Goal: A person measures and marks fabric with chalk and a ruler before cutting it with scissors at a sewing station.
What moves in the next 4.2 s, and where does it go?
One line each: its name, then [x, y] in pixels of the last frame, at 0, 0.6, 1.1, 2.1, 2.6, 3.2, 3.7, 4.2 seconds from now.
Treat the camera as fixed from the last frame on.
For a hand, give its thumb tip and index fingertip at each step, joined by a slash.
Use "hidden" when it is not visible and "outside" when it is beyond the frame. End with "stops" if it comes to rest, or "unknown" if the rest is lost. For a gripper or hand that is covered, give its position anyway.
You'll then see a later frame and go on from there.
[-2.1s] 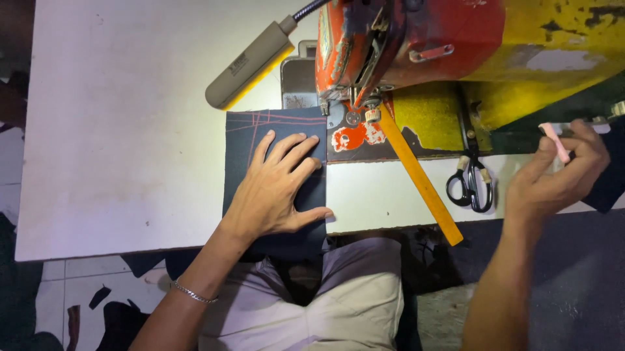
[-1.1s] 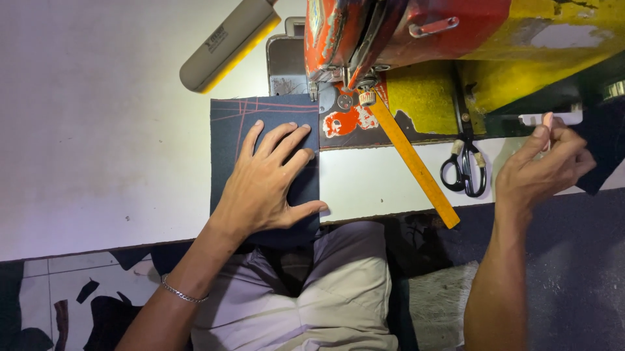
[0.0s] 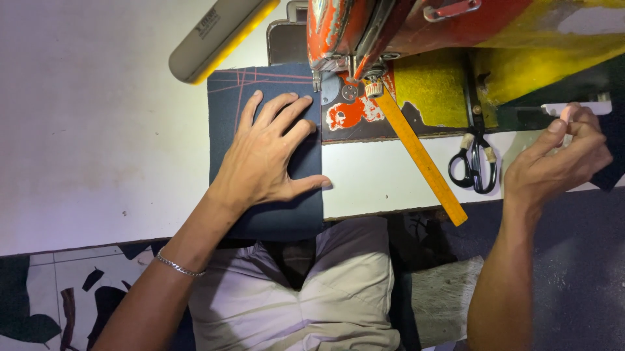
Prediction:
pink tailor's chalk: [565, 117] [567, 116] [566, 116] hidden hidden [497, 121] stops
black-handled scissors: [476, 135] [476, 135] [476, 135] [476, 135] [476, 135] [476, 135] [472, 133] [363, 247]
chalk-marked navy fabric panel: [266, 156] [266, 145] [262, 140] [259, 139] [246, 137] [191, 197] [189, 199] [202, 182]
left hand: [332, 186]/[308, 136] [330, 164]/[307, 112] [326, 154]/[304, 103] [323, 149]/[301, 98] [306, 145]/[280, 95] [261, 193]/[208, 133] [225, 146]/[203, 104] [207, 80]/[176, 53]

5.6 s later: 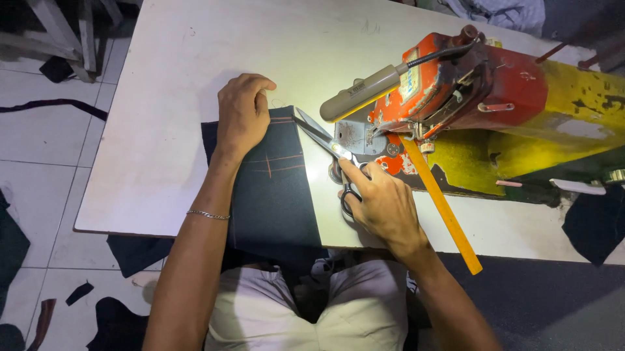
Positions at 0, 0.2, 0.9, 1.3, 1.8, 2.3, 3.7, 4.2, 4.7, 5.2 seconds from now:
black-handled scissors: [339, 152] [339, 151] [336, 144] [349, 157] [339, 152] [332, 144] [479, 169] [481, 165] [485, 168] [485, 171]
left hand: [259, 93]/[274, 90] [265, 98]/[273, 93] [264, 97]/[274, 95] [264, 97]/[274, 96] [264, 96]/[274, 96] [263, 96]/[274, 92] [310, 160]/[311, 137] [312, 159]/[309, 138] [310, 156]/[309, 149] [317, 284]/[319, 278]
right hand: [347, 195]/[339, 162] [349, 196]/[340, 163] [342, 185]/[332, 149] [358, 195]/[348, 160] [348, 192]/[340, 156] [339, 184]/[331, 147] [478, 205]/[479, 174] [487, 192]/[479, 172] [487, 192]/[481, 173] [483, 194]/[479, 180]

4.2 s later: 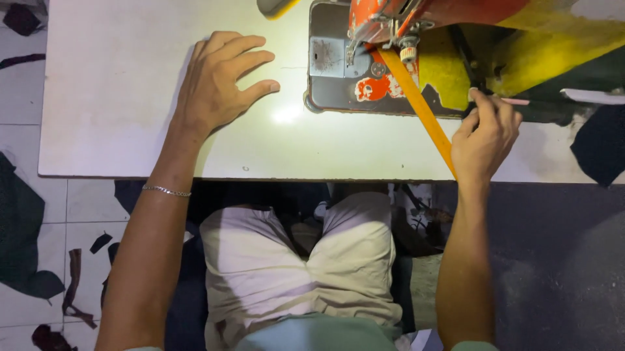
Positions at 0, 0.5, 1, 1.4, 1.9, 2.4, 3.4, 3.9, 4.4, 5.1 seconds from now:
black-handled scissors: [476, 80] [478, 82] [478, 85] [479, 81] [477, 75] [483, 83] [486, 88] stops
orange ruler: [422, 112] [422, 112] [422, 112] [422, 112] [422, 112] [422, 112] [422, 112] [422, 112] [430, 117] [443, 125]
chalk-marked navy fabric panel: hidden hidden hidden hidden hidden [328, 242] [365, 156] [190, 230] [224, 199] [257, 227]
left hand: [275, 87]/[269, 61] [267, 80]/[266, 72] [289, 219]/[293, 214] [302, 194]/[296, 191] [335, 162]/[325, 156] [323, 279]/[329, 267] [257, 178]/[215, 143] [102, 223]/[95, 170] [130, 173]/[137, 158] [241, 210]/[231, 183]
right hand: [481, 113]/[473, 89] [482, 113]/[476, 90] [478, 116]/[474, 99] [479, 116]/[477, 97] [478, 109]/[476, 87] [494, 108]/[502, 95] [449, 104]/[462, 107] [365, 185]/[391, 123] [389, 143]/[406, 123] [319, 182]/[302, 146]

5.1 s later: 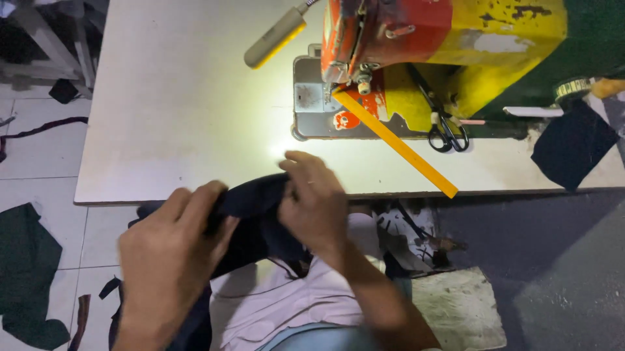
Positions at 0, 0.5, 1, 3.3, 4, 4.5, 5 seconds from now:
chalk-marked navy fabric panel: [244, 224] [117, 210] [78, 196] [196, 125] [217, 116] [250, 132] [250, 132]
blue-grey rectangular lining fabric: hidden hidden hidden hidden hidden [403, 301] [427, 304]
right hand: [296, 189]/[279, 158] [329, 188]/[309, 154] [291, 178]/[276, 169] [543, 206]/[554, 190] [312, 204]/[320, 179] [397, 283]/[412, 274] [447, 288]/[449, 289]

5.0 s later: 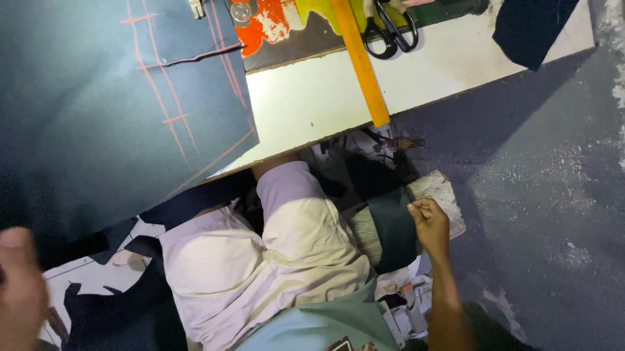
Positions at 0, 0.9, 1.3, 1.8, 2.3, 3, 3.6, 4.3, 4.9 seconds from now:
blue-grey rectangular lining fabric: [394, 229] [590, 220] [473, 275] [446, 241] [395, 247] [44, 157] outside outside outside
left hand: [46, 249]/[23, 255] [393, 273]/[397, 263] [392, 267]/[400, 254] [392, 280]/[407, 264] [373, 308]/[381, 278] outside outside outside [88, 120]/[33, 45]
right hand: [410, 207]/[413, 207] outside [592, 232]/[606, 224] [566, 208]/[571, 195] [445, 178]/[434, 169] [276, 46]/[270, 25] [221, 132]/[225, 128] [226, 90]/[237, 43] [215, 150]/[219, 122]

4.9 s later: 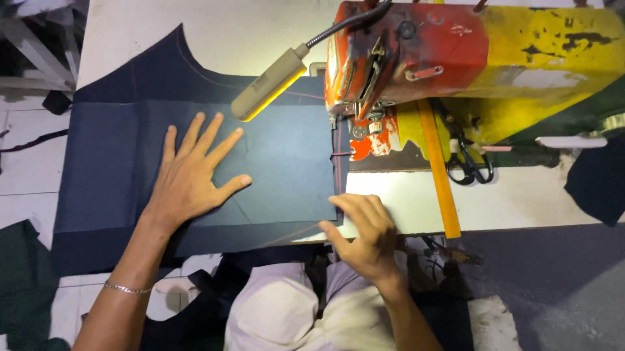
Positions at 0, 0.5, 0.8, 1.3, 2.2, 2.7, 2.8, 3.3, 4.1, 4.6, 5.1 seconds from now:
chalk-marked navy fabric panel: [195, 88] [172, 84] [173, 76] [153, 82] [165, 79] [165, 79] [165, 79] [165, 79] [165, 79] [165, 79] [152, 88]
blue-grey rectangular lining fabric: [200, 164] [181, 159] [185, 150] [179, 154] [184, 151] [195, 144] [198, 140] [199, 144] [192, 150] [176, 165] [176, 165]
left hand: [248, 177]/[240, 129] [277, 182]/[268, 130] [281, 167]/[270, 116] [258, 181]/[253, 127] [293, 147]/[288, 145] [312, 165]/[307, 136] [313, 189]/[306, 135] [304, 176]/[296, 176] [295, 175]/[289, 129] [21, 231]/outside [24, 234]/[44, 223]
right hand: [323, 218]/[332, 199] [313, 224]/[320, 213] [315, 226]/[321, 215] [291, 235]/[298, 219] [294, 233]/[300, 219] [295, 233]/[302, 219] [296, 230]/[303, 217] [298, 228]/[304, 215] [295, 230]/[303, 215] [290, 234]/[300, 219] [284, 242]/[298, 218]

